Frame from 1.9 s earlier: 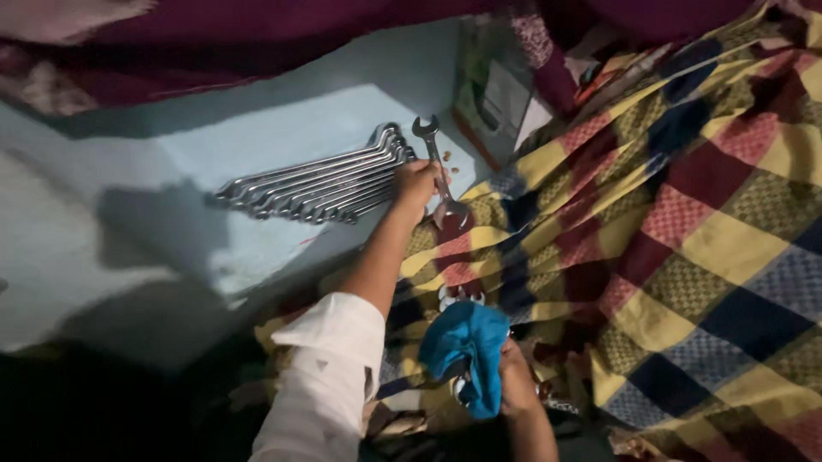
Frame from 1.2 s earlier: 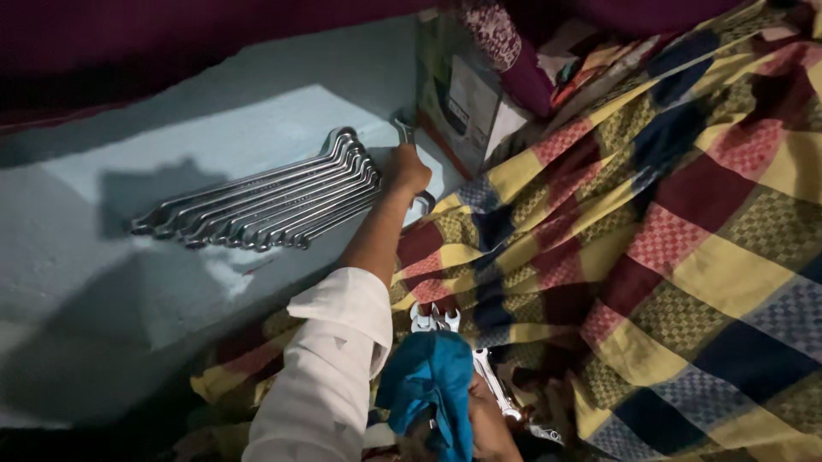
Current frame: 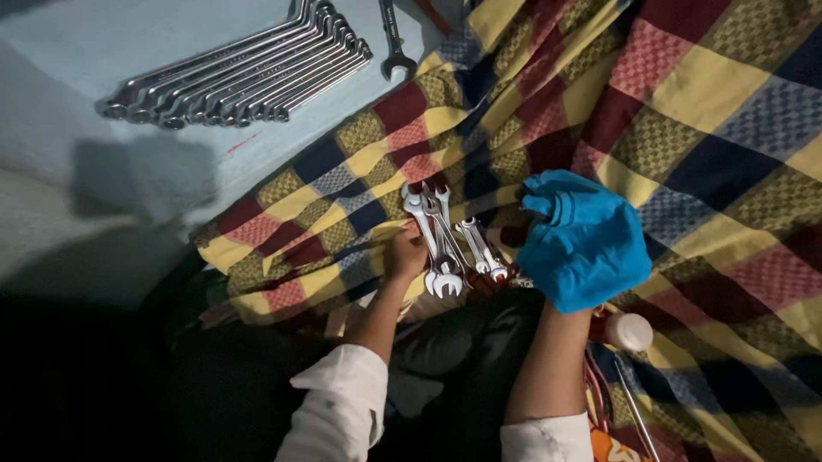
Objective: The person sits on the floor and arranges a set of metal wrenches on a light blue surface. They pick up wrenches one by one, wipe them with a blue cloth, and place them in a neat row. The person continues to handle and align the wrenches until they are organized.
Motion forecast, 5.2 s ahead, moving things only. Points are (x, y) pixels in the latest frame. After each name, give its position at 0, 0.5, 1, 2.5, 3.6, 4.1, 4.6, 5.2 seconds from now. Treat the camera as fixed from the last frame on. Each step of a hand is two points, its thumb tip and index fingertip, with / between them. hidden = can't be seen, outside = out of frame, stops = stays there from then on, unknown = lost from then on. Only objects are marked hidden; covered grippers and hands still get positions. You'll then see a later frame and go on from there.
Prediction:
silver open-end wrench: (390, 28) (390, 28) (390, 28) (390, 28) (390, 28) (390, 28) (384, 29) (367, 51)
large silver open-end wrench: (428, 239) (428, 241) (420, 247) (422, 241) (333, 191) (324, 174) (311, 174) (301, 175)
blue cloth: (584, 241) (583, 239) (583, 246) (385, 231) (408, 275) (418, 262) stops
left hand: (424, 238)/(421, 236) (435, 225)/(430, 226) (426, 235)/(409, 229) (396, 247)/(411, 249) (341, 210)/(356, 210) (332, 193)/(345, 188) (321, 189)/(337, 186) (312, 184)/(332, 184)
right hand: (589, 225)/(572, 191) (597, 241)/(569, 196) (601, 239)/(572, 196) (424, 204)/(407, 206) (393, 275)/(389, 263) (401, 60)/(419, 43) (382, 64)/(404, 56) (377, 90)/(367, 91)

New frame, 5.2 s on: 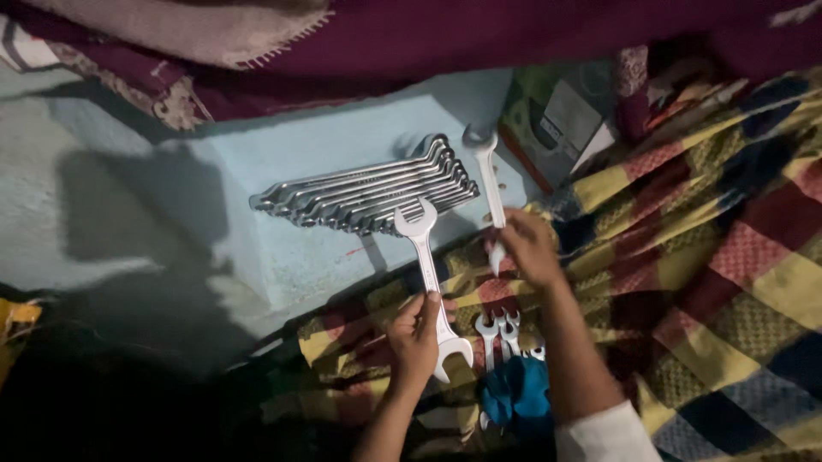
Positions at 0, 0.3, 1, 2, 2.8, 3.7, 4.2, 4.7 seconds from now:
silver open-end wrench: (492, 195) (498, 269) (486, 279) (499, 277) (496, 280) (536, 267) (585, 264) (578, 262)
large silver open-end wrench: (430, 285) (435, 285) (450, 290) (449, 290) (446, 286) (452, 276) (491, 164) (492, 159)
left hand: (436, 294)/(447, 296) (435, 298)/(448, 294) (444, 303)/(462, 312) (441, 302)/(458, 311) (444, 301)/(458, 301) (456, 296)/(448, 279) (499, 170)/(494, 174) (496, 169)/(496, 165)
right hand: (498, 226)/(487, 225) (498, 305)/(485, 281) (512, 303)/(473, 292) (517, 299)/(486, 291) (512, 301)/(486, 292) (546, 289)/(522, 281) (591, 290)/(562, 271) (585, 288)/(557, 271)

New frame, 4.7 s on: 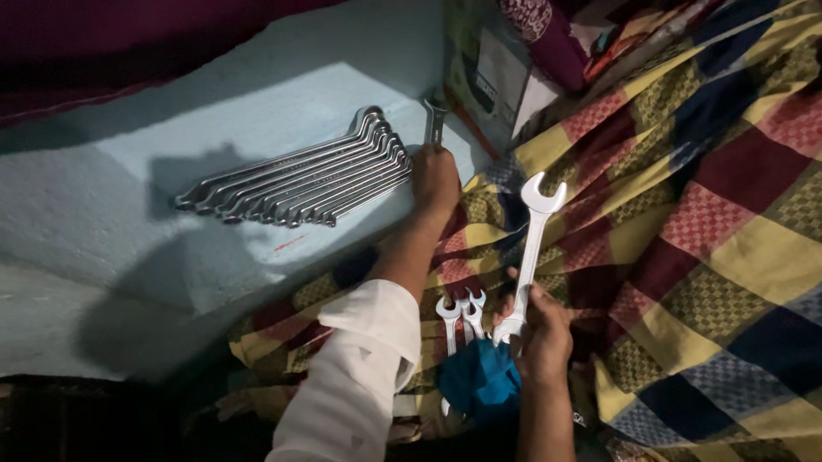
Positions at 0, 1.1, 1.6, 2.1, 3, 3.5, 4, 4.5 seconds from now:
silver open-end wrench: (529, 263) (438, 414) (356, 442) (384, 423) (419, 385) (410, 460) stops
large silver open-end wrench: (434, 148) (429, 181) stops
silver open-end wrench: (451, 344) (451, 344) (451, 344) (451, 367) (509, 364) (437, 331) (452, 365) (459, 366)
blue cloth: (482, 380) (482, 380) (482, 380) (482, 380) (482, 380) (481, 413) (480, 387) (461, 352)
left hand: (441, 157)/(441, 153) (461, 333)/(467, 328) (411, 342)/(408, 336) (416, 344)/(422, 339) (427, 356)/(426, 348) (446, 320)/(454, 330) (436, 391)/(448, 382) (455, 395)/(461, 401)
right hand: (539, 292)/(510, 273) (476, 350)/(456, 335) (451, 373)/(462, 366) (445, 366)/(457, 359) (517, 350)/(515, 355) (503, 417)/(502, 372) (531, 367)/(496, 347) (493, 318)/(483, 302)

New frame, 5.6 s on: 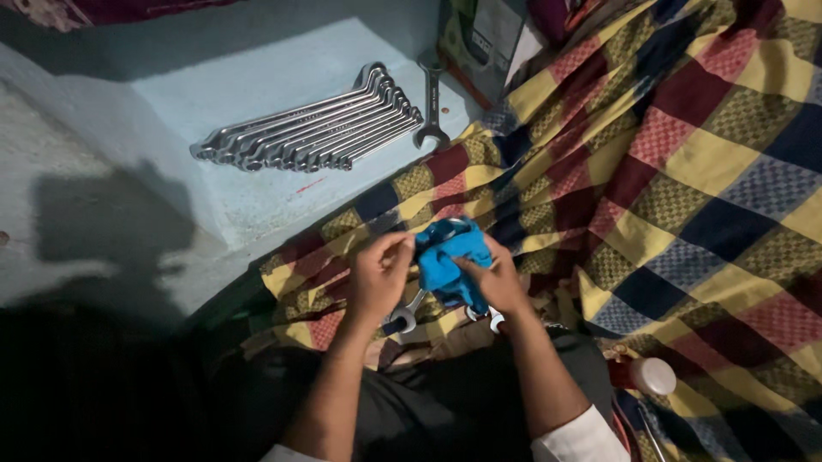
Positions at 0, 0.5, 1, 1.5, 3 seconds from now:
silver open-end wrench: (450, 250) (435, 259) (383, 258) (396, 187) (430, 100)
blue cloth: (453, 262) (443, 268) (420, 312) (463, 298) (478, 264)
left hand: (410, 245)/(412, 238) (432, 254)/(416, 245) (343, 221)/(340, 216) (413, 207)/(408, 205) (437, 85)/(432, 74)
right hand: (454, 258)/(453, 244) (449, 277)/(446, 253) (430, 315)/(424, 285) (462, 298)/(466, 270) (467, 277)/(497, 240)

